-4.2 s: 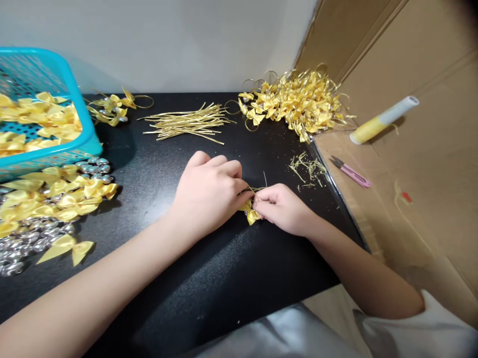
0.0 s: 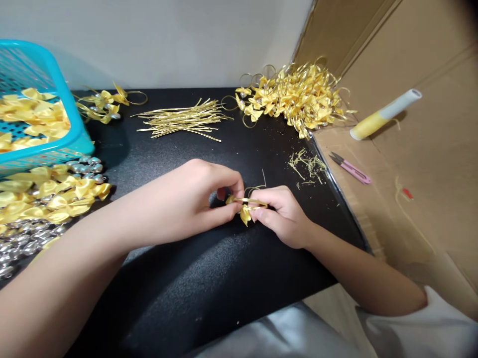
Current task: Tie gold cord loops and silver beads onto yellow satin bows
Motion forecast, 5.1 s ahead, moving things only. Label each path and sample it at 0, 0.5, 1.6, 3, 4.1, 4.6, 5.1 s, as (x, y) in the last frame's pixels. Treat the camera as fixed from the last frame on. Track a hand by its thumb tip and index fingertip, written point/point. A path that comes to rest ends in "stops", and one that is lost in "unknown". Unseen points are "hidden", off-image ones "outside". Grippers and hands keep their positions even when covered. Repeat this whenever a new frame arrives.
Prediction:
yellow satin bow with gold loop: (246, 212) (237, 205) (245, 201) (245, 188) (238, 203) (241, 188) (243, 183)
left hand: (237, 207)/(238, 211) (238, 202)/(237, 205) (242, 200)/(229, 210) (245, 187)/(232, 202) (246, 204)/(240, 209) (248, 177)/(237, 187) (245, 179)/(240, 184)
right hand: (251, 210)/(260, 225) (248, 205)/(253, 214) (256, 204)/(261, 215) (251, 186)/(258, 197) (245, 195)/(254, 208) (247, 188)/(251, 200) (235, 194)/(244, 197)

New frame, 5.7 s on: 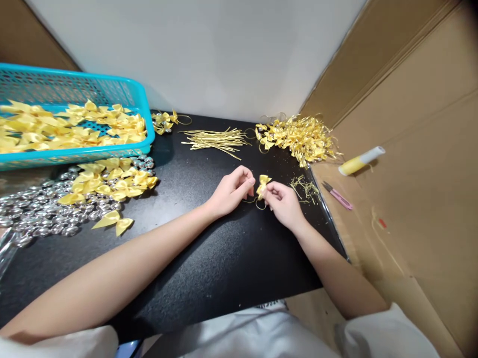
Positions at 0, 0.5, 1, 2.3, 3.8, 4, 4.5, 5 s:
yellow satin bow with gold loop: (263, 186) (276, 144) hidden hidden hidden hidden hidden hidden
thin gold cord with needle: (260, 204) (260, 204) (260, 204) (260, 204) (265, 199) (252, 198) (237, 211) (256, 200)
left hand: (257, 181)/(252, 184) (256, 185)/(254, 188) (256, 187)/(255, 191) (248, 180)/(249, 182) (246, 231)/(254, 198) (219, 243)/(231, 209) (181, 237)/(187, 219) (189, 215)/(192, 213)
right hand: (261, 188)/(264, 196) (271, 139)/(273, 142) (251, 137)/(251, 134) (272, 190)/(273, 188) (270, 198)/(263, 197) (271, 199)/(263, 197) (260, 202)/(258, 199) (207, 225)/(212, 227)

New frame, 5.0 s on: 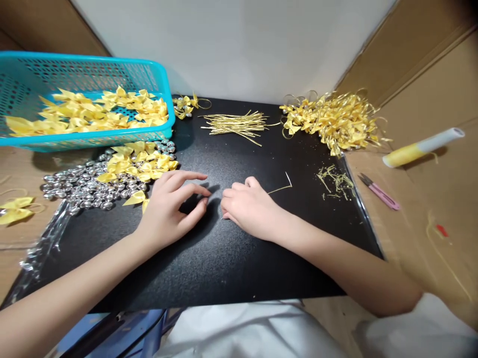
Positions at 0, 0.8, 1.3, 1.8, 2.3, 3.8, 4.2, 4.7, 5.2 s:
thin gold cord with needle: (276, 190) (259, 199) (260, 201) (263, 201) (262, 204) (260, 204) (260, 203) (294, 144) (265, 170)
pink thread snips: (379, 192) (379, 192) (379, 192) (379, 192) (377, 188) (324, 180) (376, 186) stops
left hand: (206, 200)/(208, 198) (268, 180)/(259, 191) (266, 183)/(259, 196) (275, 189)/(269, 200) (275, 188)/(271, 197) (275, 189)/(274, 199) (271, 178)/(271, 189) (301, 135)/(298, 151) (313, 224)/(313, 235)
right hand: (223, 212)/(228, 215) (272, 181)/(272, 182) (272, 189)/(268, 189) (283, 179)/(280, 185) (368, 191)/(374, 191) (328, 182)/(323, 182) (371, 186)/(374, 190) (266, 196)/(265, 176) (272, 160)/(256, 181)

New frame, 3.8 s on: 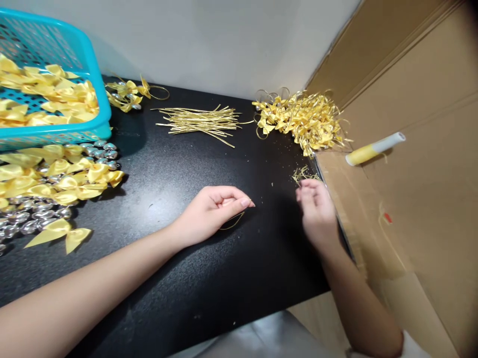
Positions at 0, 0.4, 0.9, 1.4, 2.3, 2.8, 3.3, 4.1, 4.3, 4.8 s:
thin gold cord with needle: (236, 221) (236, 221) (271, 162) (238, 189) (268, 211) (265, 219) (264, 217) (264, 218) (265, 219) (274, 212)
pink thread snips: (300, 185) (342, 184) stops
yellow satin bow: hidden hidden hidden hidden (100, 184) (211, 174) (246, 198) (245, 202) (247, 200) (249, 200)
left hand: (251, 201)/(251, 211) (247, 191)/(248, 201) (280, 151)/(277, 167) (297, 256)/(297, 265) (130, 202)/(125, 184) (195, 173)/(197, 179) (239, 196)/(240, 193) (247, 205)/(244, 197) (248, 204)/(245, 196) (248, 205)/(242, 205)
right hand: (304, 187)/(299, 185) (339, 185)/(341, 188) (241, 214)/(240, 190) (246, 174)/(229, 198) (309, 162)/(311, 170) (266, 176)/(264, 181) (256, 193)/(258, 200) (254, 203)/(254, 206) (256, 201)/(257, 206) (260, 207)/(260, 216)

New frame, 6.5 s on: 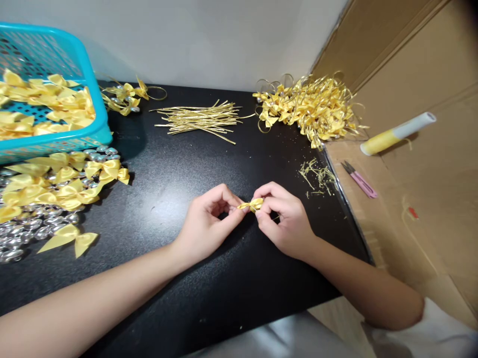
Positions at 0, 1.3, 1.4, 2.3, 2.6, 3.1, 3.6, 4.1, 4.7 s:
thin gold cord with needle: (275, 217) (272, 218) (272, 218) hidden hidden (253, 223) (255, 222) (254, 221) (260, 221)
yellow satin bow: (252, 205) (251, 204) (251, 205) (251, 207) (252, 208) (249, 199) (249, 204) (247, 207) (240, 194)
left hand: (249, 209)/(238, 213) (246, 210)/(239, 216) (244, 212)/(240, 217) (245, 218)/(245, 228) (246, 222)/(250, 231) (241, 213)/(249, 217) (244, 214)/(251, 219) (243, 214)/(250, 217) (240, 195)/(231, 193)
right hand: (260, 212)/(268, 228) (258, 211)/(267, 226) (258, 211)/(265, 226) (256, 213)/(260, 229) (257, 212)/(258, 228) (250, 205)/(245, 213) (250, 206)/(243, 214) (249, 205)/(243, 213) (252, 205)/(249, 208)

